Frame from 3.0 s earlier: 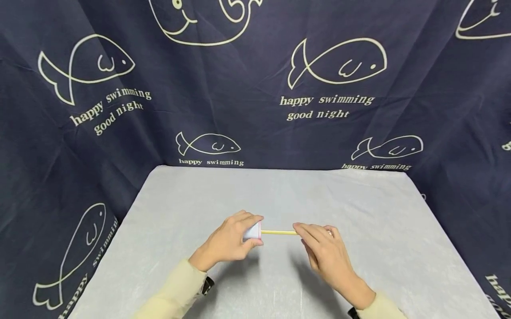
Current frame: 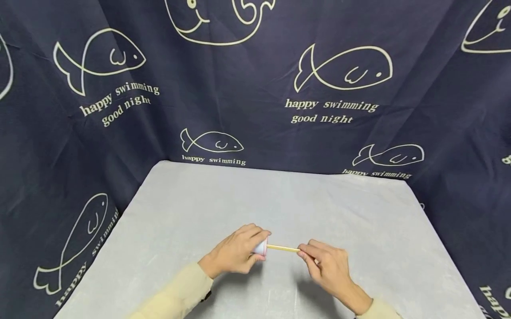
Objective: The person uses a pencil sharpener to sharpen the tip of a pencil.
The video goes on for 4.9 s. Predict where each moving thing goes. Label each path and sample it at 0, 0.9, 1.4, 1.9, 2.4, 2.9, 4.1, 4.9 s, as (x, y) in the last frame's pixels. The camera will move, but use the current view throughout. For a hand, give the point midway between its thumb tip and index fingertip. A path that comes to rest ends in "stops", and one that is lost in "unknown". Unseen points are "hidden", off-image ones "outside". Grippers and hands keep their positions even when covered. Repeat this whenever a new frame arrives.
light blue and pink pencil sharpener: (259, 247) (252, 241) (261, 255) (255, 244) (253, 248) (262, 254) (261, 258) (252, 240)

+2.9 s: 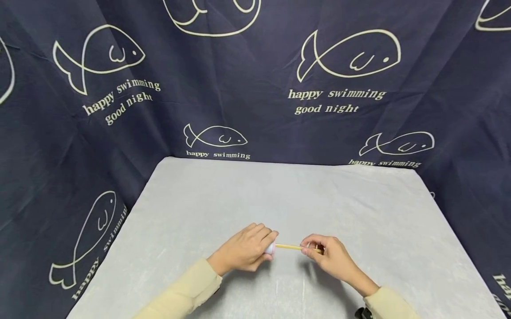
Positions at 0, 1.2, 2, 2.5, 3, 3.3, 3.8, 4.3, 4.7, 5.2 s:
light blue and pink pencil sharpener: (268, 248) (268, 252) (258, 234) (253, 239) (261, 242) (264, 249) (257, 233) (258, 234) (262, 241) (261, 233)
yellow pencil: (297, 247) (294, 252) (290, 237) (287, 246) (291, 245) (291, 250) (289, 236) (291, 239) (291, 242) (291, 236)
left hand: (280, 246) (281, 247) (273, 236) (270, 243) (276, 246) (277, 248) (273, 236) (273, 237) (277, 241) (275, 233)
right hand: (306, 251) (306, 254) (308, 240) (305, 243) (301, 248) (301, 254) (306, 235) (303, 240) (302, 247) (305, 242)

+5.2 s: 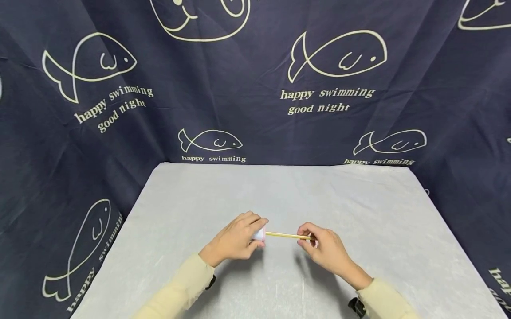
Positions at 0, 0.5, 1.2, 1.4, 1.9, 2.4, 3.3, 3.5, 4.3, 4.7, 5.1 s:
light blue and pink pencil sharpener: (259, 234) (258, 226) (263, 246) (259, 241) (258, 230) (259, 236) (255, 231) (253, 230) (264, 250) (262, 243) (255, 232)
yellow pencil: (288, 236) (290, 230) (290, 243) (288, 239) (291, 232) (291, 240) (286, 233) (287, 233) (292, 249) (289, 243) (288, 234)
left hand: (272, 233) (274, 229) (276, 240) (272, 238) (274, 231) (276, 240) (270, 233) (269, 232) (279, 246) (275, 242) (271, 235)
right hand: (303, 241) (303, 229) (299, 247) (297, 244) (307, 233) (301, 242) (300, 236) (302, 234) (301, 255) (299, 250) (305, 234)

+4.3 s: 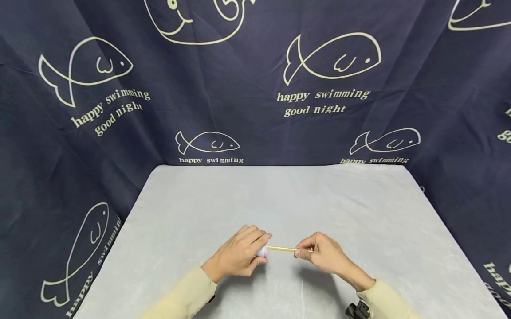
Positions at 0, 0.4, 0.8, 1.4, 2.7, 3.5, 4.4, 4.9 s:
light blue and pink pencil sharpener: (261, 251) (259, 244) (252, 234) (258, 245) (256, 239) (259, 248) (252, 242) (260, 250)
yellow pencil: (289, 250) (286, 244) (285, 235) (289, 248) (287, 242) (287, 247) (283, 244) (287, 247)
left hand: (276, 247) (272, 243) (268, 236) (273, 249) (272, 242) (273, 247) (268, 246) (272, 248)
right hand: (298, 255) (296, 250) (301, 234) (295, 253) (298, 243) (298, 250) (294, 246) (296, 252)

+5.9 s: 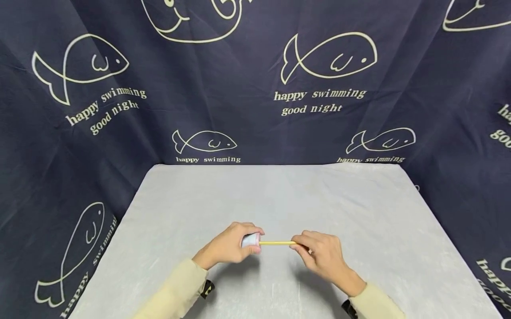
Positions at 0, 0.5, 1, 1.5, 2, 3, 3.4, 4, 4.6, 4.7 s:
light blue and pink pencil sharpener: (252, 241) (257, 252) (255, 245) (248, 235) (253, 239) (249, 236) (248, 241) (256, 250) (253, 232) (250, 230)
yellow pencil: (283, 243) (284, 251) (283, 244) (280, 237) (283, 240) (280, 238) (280, 244) (283, 249) (282, 234) (281, 233)
left hand: (268, 244) (270, 247) (269, 241) (265, 237) (269, 241) (264, 237) (265, 245) (271, 246) (266, 233) (266, 231)
right hand: (295, 244) (295, 256) (296, 249) (296, 238) (295, 244) (294, 240) (296, 244) (296, 254) (296, 236) (297, 233)

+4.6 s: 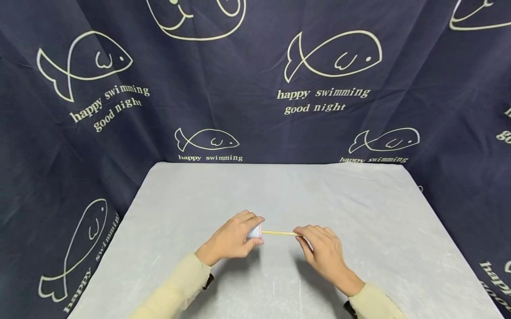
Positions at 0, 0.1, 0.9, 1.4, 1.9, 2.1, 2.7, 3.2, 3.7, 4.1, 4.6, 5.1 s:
light blue and pink pencil sharpener: (255, 231) (252, 229) (257, 243) (257, 242) (251, 236) (252, 241) (258, 245) (258, 246) (250, 232) (252, 236) (255, 245) (257, 248)
yellow pencil: (284, 233) (283, 232) (286, 243) (285, 241) (284, 240) (285, 245) (286, 244) (286, 244) (282, 234) (283, 240) (284, 246) (284, 246)
left hand: (268, 232) (268, 230) (272, 243) (272, 241) (268, 242) (269, 246) (273, 245) (273, 244) (267, 236) (268, 241) (270, 245) (272, 245)
right hand: (298, 235) (299, 233) (297, 246) (297, 244) (300, 239) (299, 244) (297, 249) (297, 248) (301, 232) (297, 239) (293, 250) (295, 249)

